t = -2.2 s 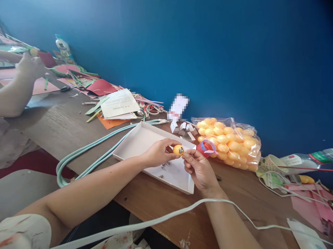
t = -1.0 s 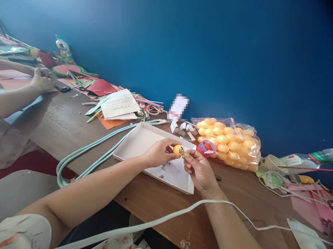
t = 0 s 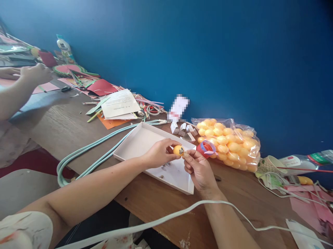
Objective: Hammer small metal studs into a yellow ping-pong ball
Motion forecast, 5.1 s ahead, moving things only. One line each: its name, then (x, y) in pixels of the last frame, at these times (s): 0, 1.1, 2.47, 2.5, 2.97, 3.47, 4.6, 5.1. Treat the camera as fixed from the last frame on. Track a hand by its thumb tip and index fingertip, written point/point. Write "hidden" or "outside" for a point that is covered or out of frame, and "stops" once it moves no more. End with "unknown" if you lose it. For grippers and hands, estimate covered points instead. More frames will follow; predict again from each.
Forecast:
yellow ping-pong ball with metal studs: (178, 151) (179, 150) (176, 144) (176, 144) (177, 143) (177, 143) (173, 140) (173, 139)
small hammer with wooden handle: (217, 179) (217, 179) (217, 179) (217, 179) (217, 179) (234, 218) (189, 186) (188, 184)
left hand: (180, 157)/(181, 147) (181, 157)/(181, 146) (180, 150)/(180, 138) (180, 150)/(180, 138) (180, 147)/(181, 140) (180, 147)/(181, 140) (176, 146)/(176, 135) (176, 146)/(175, 135)
right hand: (185, 153)/(186, 154) (191, 150)/(188, 155) (195, 145)/(193, 148) (194, 146)/(192, 149) (216, 195)/(224, 191) (232, 208)/(229, 211) (187, 179)/(190, 162) unknown

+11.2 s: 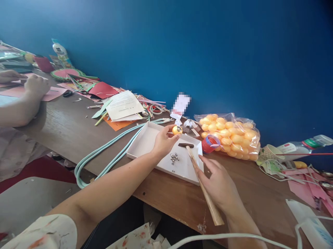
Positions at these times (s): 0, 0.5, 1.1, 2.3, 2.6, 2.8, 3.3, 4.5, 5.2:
yellow ping-pong ball with metal studs: (177, 130) (177, 131) (181, 134) (187, 144) stops
small metal stud: hidden hidden (187, 149) (195, 145) (195, 145) (195, 146) (191, 146) stops
left hand: (180, 134)/(177, 126) (180, 134)/(177, 126) (184, 138)/(182, 130) (193, 151)/(191, 140) (191, 151)/(191, 138) (192, 151)/(191, 138) (191, 151)/(190, 141) stops
right hand: (199, 167)/(198, 156) (182, 158)/(180, 160) (187, 148)/(187, 150) (198, 147)/(198, 147) (198, 147)/(196, 148) (197, 147)/(197, 147) (193, 149)/(192, 148) stops

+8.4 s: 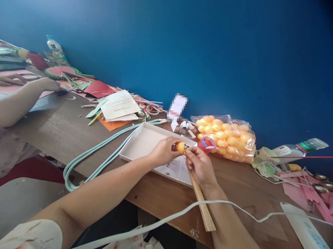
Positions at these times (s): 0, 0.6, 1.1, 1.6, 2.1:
yellow ping-pong ball with metal studs: (182, 147) (182, 148) (181, 147) (177, 140) (175, 137)
left hand: (184, 154)/(183, 144) (182, 154)/(183, 145) (182, 152)/(183, 143) (180, 146)/(179, 136) (178, 143)/(176, 134)
right hand: (187, 151)/(189, 151) (186, 151)/(188, 149) (189, 148)/(189, 149) (184, 166)/(187, 157) (199, 168)/(196, 158)

